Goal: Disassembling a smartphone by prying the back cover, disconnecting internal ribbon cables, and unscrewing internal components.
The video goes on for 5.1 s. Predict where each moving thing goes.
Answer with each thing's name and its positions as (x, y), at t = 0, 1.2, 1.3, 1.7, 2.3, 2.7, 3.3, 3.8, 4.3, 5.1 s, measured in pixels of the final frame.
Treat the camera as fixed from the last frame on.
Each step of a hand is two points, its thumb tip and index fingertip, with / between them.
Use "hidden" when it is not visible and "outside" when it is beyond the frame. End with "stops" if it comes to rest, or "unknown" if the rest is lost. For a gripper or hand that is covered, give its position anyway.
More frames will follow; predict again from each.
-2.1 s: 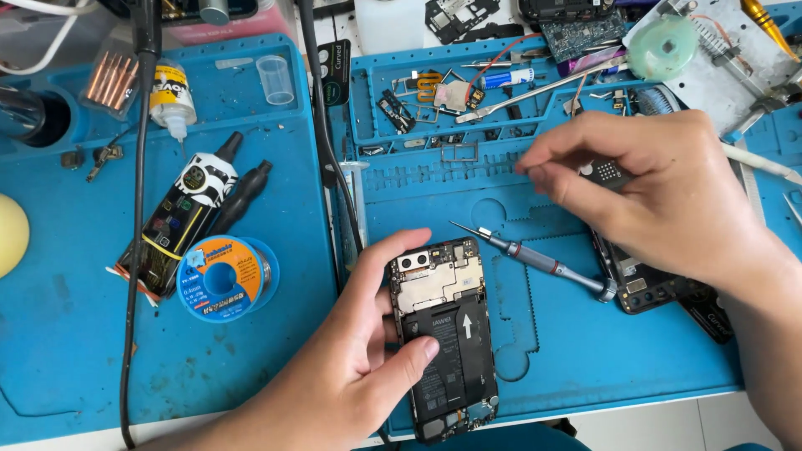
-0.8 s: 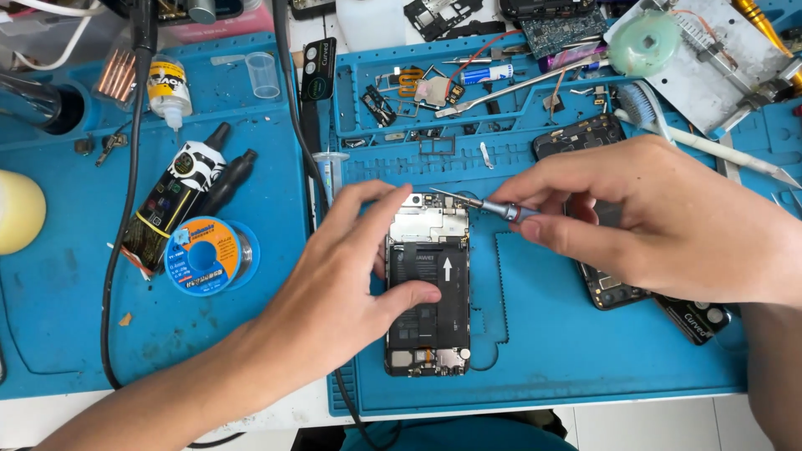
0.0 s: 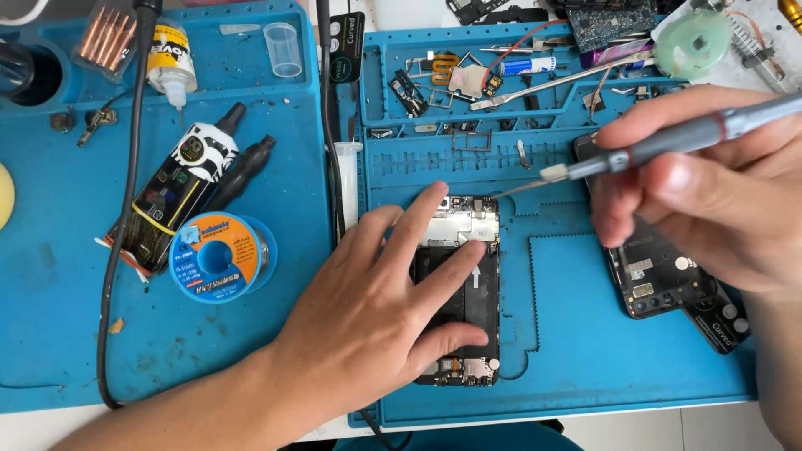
gray precision screwdriver: (670, 140) (777, 73) outside outside outside (791, 57) (784, 57) (783, 45) (672, 123) (595, 191)
left hand: (485, 340)/(483, 237) (503, 180)/(500, 167) (525, 177)/(509, 161) (538, 164)/(506, 176) (516, 160)/(511, 166) (514, 165)/(502, 187) (604, 181)/(611, 188) (622, 145)/(608, 178) (571, 203)/(561, 202) (502, 230)/(502, 217)
right hand: (659, 177)/(605, 137) (726, 68)/(697, 74) (760, 51)/(724, 60) (801, 14)/(773, 16) (785, 17)/(765, 12) (756, 27)/(740, 27) (779, 17)/(763, 18) (792, 1)/(769, 11) (606, 166)/(590, 125) (556, 224)/(550, 176)

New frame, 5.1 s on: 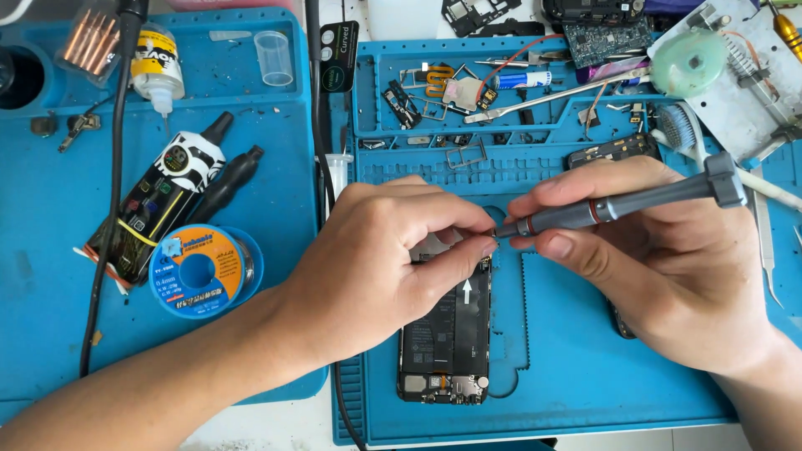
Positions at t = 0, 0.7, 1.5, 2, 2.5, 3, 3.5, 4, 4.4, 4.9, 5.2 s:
gray precision screwdriver: (589, 213) (602, 208) (588, 218) (589, 227) (589, 227) (589, 227) (590, 232) (591, 235) (588, 237) (570, 239) (552, 245)
left hand: (494, 249)/(495, 235) (476, 240)/(484, 236) (460, 252)/(470, 245) (466, 249)/(469, 243) (464, 247)/(464, 245) (461, 242)/(463, 245) (460, 250)/(465, 244) (459, 245)/(465, 241) (433, 230)/(475, 221) (404, 243)/(411, 250) (393, 252)/(403, 265)
right hand: (549, 244)/(544, 195) (560, 232)/(555, 189) (546, 241)/(544, 201) (548, 246)/(545, 210) (548, 246)/(543, 209) (546, 247)/(541, 208) (546, 251)/(545, 213) (545, 253)/(546, 216) (546, 256)/(545, 216) (529, 263)/(524, 218) (513, 269)/(510, 220)

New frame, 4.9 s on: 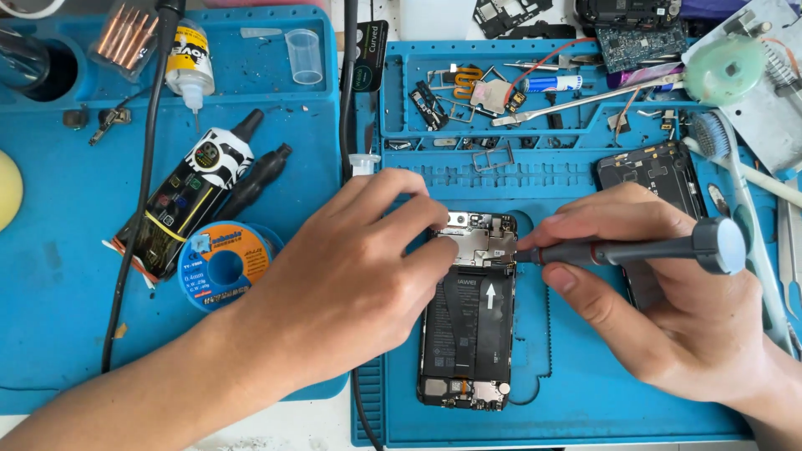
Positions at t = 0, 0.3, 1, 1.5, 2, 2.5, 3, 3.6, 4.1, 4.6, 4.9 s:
gray precision screwdriver: (601, 252) (583, 258) (565, 261) (538, 287) (522, 250) (517, 254) (526, 257) (518, 263) (524, 254) (523, 263) (522, 243)
left hand: (426, 250)/(434, 257) (414, 258)/(424, 271) (415, 259)/(429, 269) (424, 228)/(493, 215) (480, 248)/(570, 266) (488, 275)/(565, 269) (487, 265)/(568, 280) (476, 260)/(566, 280) (456, 247)/(565, 282) (424, 238)/(565, 284) (441, 241)/(559, 260)
right hand: (557, 275)/(554, 229) (540, 281)/(539, 230) (515, 281)/(520, 232) (514, 296)/(485, 250) (530, 252)/(494, 259) (533, 266)/(488, 241) (534, 259)/(508, 216) (517, 277)/(510, 204) (541, 235)/(535, 167) (505, 284)/(572, 119) (522, 253)/(609, 92)

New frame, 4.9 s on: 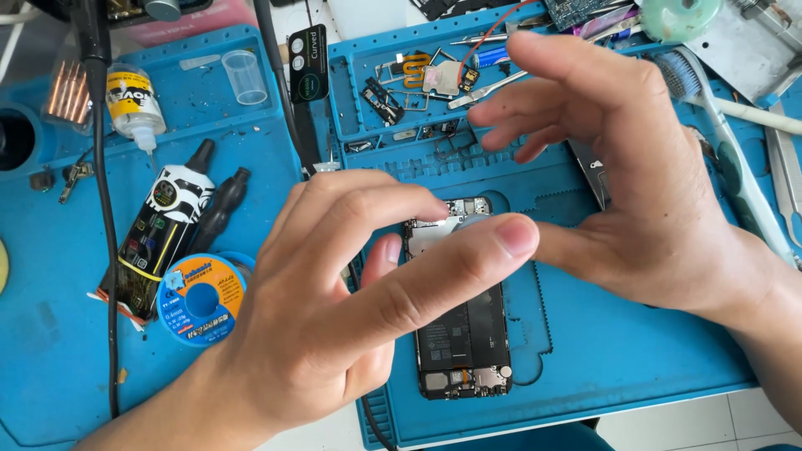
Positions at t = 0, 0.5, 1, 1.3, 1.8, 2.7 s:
gray precision screwdriver: (474, 224) (473, 225) (470, 216) (470, 204) (466, 244) (482, 196)
left hand: (387, 237)/(506, 237) (393, 238)/(501, 231) (397, 247)/(502, 232) (407, 248)/(495, 231) (388, 234)/(486, 208) (400, 233)/(489, 219)
right hand: (487, 233)/(534, 52) (467, 295)/(513, 89) (504, 249)/(524, 74) (483, 213)/(525, 56) (482, 219)/(507, 78) (513, 173)/(500, 103)

